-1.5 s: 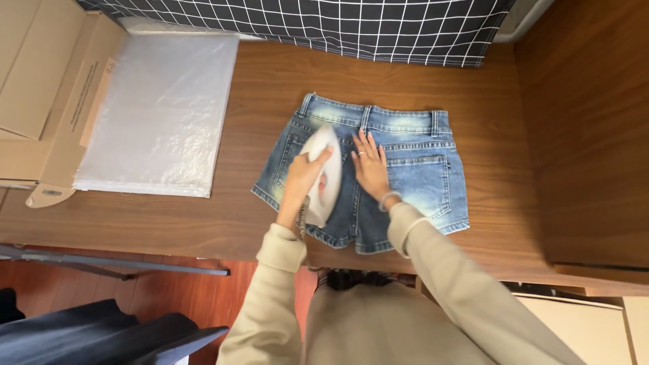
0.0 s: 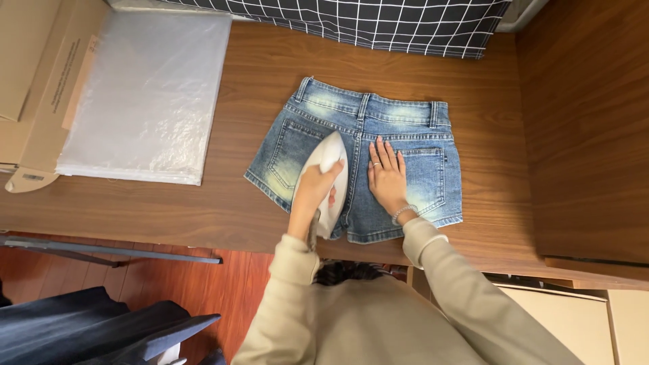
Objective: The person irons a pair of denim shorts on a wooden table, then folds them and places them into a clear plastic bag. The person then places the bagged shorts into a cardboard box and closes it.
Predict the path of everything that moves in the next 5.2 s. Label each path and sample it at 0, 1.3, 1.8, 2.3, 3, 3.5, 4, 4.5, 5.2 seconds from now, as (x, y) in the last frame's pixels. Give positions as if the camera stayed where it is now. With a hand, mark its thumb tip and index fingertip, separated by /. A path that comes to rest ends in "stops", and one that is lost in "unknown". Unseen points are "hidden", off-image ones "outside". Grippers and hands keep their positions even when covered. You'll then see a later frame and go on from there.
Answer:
white clothes iron: (327, 182) (328, 182) (317, 196) (330, 179) (301, 187) (261, 190) (251, 168) (274, 162) (278, 137)
left hand: (341, 164)/(336, 181) (339, 160)/(334, 174) (330, 181)/(323, 193) (339, 162)/(333, 173) (304, 165)/(303, 180) (258, 167)/(257, 182) (245, 140)/(243, 154) (278, 135)/(275, 148) (274, 105)/(276, 124)
right hand: (370, 165)/(370, 144) (351, 177)/(349, 159) (349, 182)/(350, 162) (353, 183)/(356, 161) (338, 166)/(336, 147) stops

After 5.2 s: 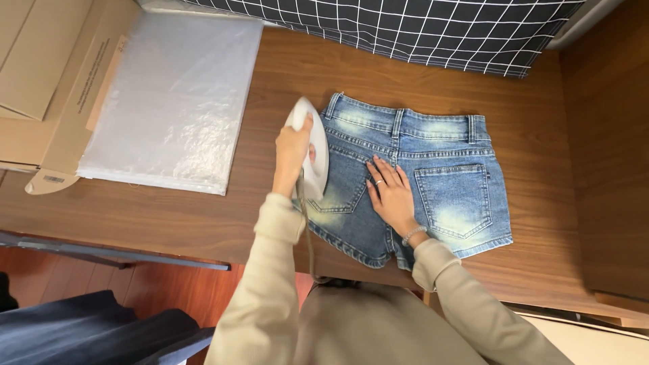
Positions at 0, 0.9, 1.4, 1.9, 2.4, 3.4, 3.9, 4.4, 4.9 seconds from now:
white clothes iron: (308, 149) (325, 184) (327, 166) (307, 196) (367, 157) (369, 147) (365, 173) (364, 175) (320, 194)
left hand: (307, 116)/(306, 135) (334, 157)/(327, 170) (338, 137)/(327, 151) (335, 169)/(325, 182) (382, 129)/(375, 146) (391, 117)/(381, 136) (386, 145)/(376, 163) (387, 148)/(374, 164) (328, 169)/(320, 183)
right hand: (367, 183)/(367, 164) (368, 194)/(363, 175) (368, 187)/(364, 168) (384, 180)/(379, 164) (392, 180)/(389, 161) (395, 177)/(392, 159) (402, 169)/(398, 151) (399, 169)/(397, 154) (398, 169)/(395, 157)

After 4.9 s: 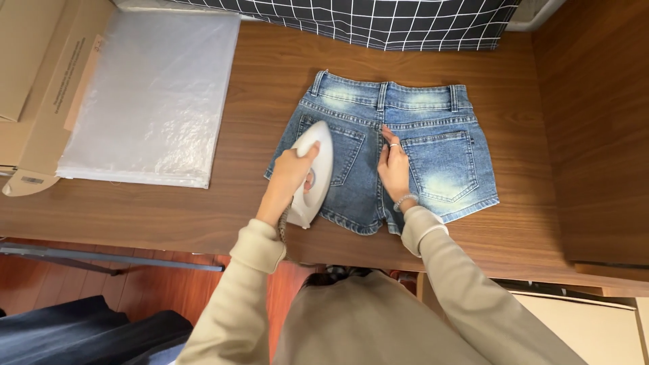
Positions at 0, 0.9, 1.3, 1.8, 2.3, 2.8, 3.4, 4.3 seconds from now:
white clothes iron: (309, 174) (298, 180) (316, 161) (289, 163) (327, 153) (349, 123) (345, 128) (408, 147)
left hand: (315, 148)/(309, 165) (301, 154)/(296, 169) (329, 133)/(320, 148) (291, 135)/(283, 147) (340, 124)/(333, 138) (357, 87)/(352, 105) (354, 89)/(348, 111) (450, 125)/(430, 146)
right hand: (385, 147)/(382, 135) (383, 147)/(381, 135) (383, 148)/(381, 135) (382, 148)/(380, 136) (382, 157)/(379, 146) (383, 156)/(378, 149) (381, 157)/(376, 149) (448, 119)/(426, 132)

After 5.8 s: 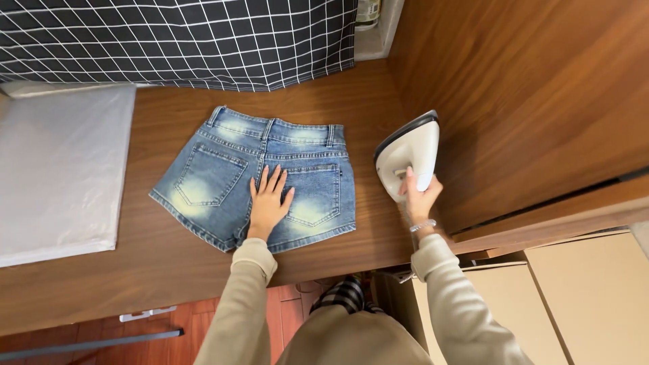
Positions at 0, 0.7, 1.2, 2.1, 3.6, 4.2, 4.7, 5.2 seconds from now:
blue denim shorts: (261, 179) (261, 183) (267, 208) (257, 224) (259, 167) (259, 154) stops
left hand: (293, 189)/(286, 172) (282, 192)/(262, 182) (261, 222)/(249, 202) (195, 248)/(173, 248) (199, 147)/(199, 145) (209, 180)/(205, 189) (203, 190)/(205, 199) (238, 141)/(234, 130)
right hand: (407, 166)/(406, 186) (384, 189)/(395, 185) (316, 195)/(319, 176) (288, 202)/(301, 190) (292, 138)/(303, 142) (310, 172)/(327, 179) (312, 176)/(322, 177) (261, 144)/(271, 128)

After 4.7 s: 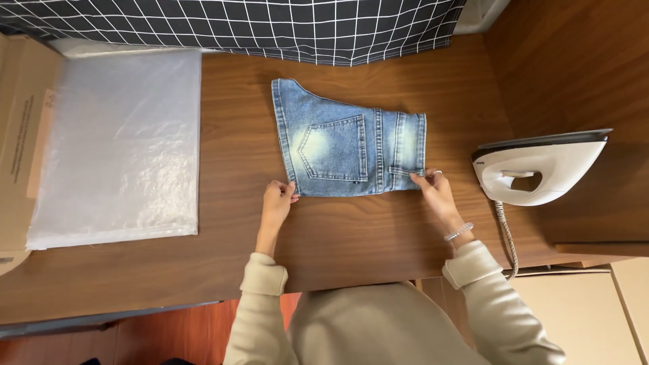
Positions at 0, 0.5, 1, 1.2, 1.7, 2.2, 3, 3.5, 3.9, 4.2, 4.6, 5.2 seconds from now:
left hand: (292, 182)/(289, 190) (343, 133)/(338, 120) (352, 122)/(346, 100) (350, 118)/(343, 96) (328, 95)/(309, 79) (336, 151)/(319, 133) (201, 201)/(189, 191) (171, 228)/(158, 220) (161, 235)/(153, 229) (162, 236)/(156, 231) (162, 231)/(160, 232) (179, 223)/(174, 221)
right hand: (414, 176)/(420, 176) (374, 139)/(386, 122) (361, 135)/(369, 109) (361, 135)/(369, 107) (363, 133)/(371, 106) (367, 151)/(377, 125) (291, 200)/(281, 186) (192, 228)/(188, 217) (175, 234)/(176, 224) (172, 225)/(182, 222) (178, 213)/(183, 214) (185, 215)/(180, 214)

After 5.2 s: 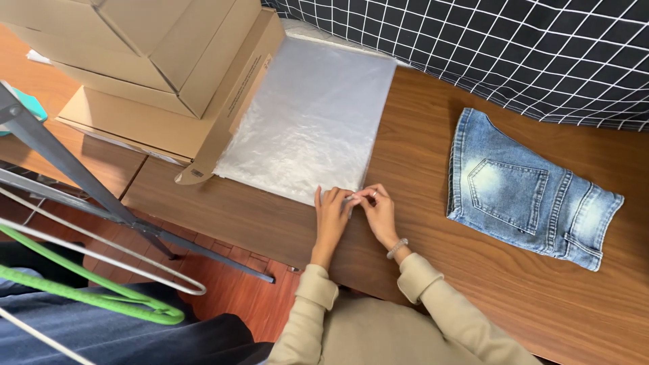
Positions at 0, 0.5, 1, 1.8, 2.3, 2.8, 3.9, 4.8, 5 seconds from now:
blue denim shorts: (525, 193) (525, 193) (525, 193) (525, 193) (525, 193) (525, 193) (525, 193) (553, 209) (540, 195)
clear plastic zip bag: (309, 122) (329, 119) (329, 129) (338, 147) (354, 142) (362, 152) (356, 148) (360, 151) (363, 155)
left hand: (357, 202)/(353, 198) (297, 188)/(293, 190) (277, 187)/(277, 187) (381, 220)/(364, 216) (408, 210)/(404, 209) (447, 205)/(437, 204) (441, 180)/(440, 185) (461, 181)/(459, 186) (467, 191)/(463, 194)
right hand: (358, 196)/(355, 194) (407, 171)/(409, 172) (411, 161)/(428, 164) (379, 200)/(379, 191) (439, 198)/(444, 198) (465, 184)/(474, 178) (486, 222)/(493, 193) (563, 233)/(560, 216) (523, 215)/(509, 199)

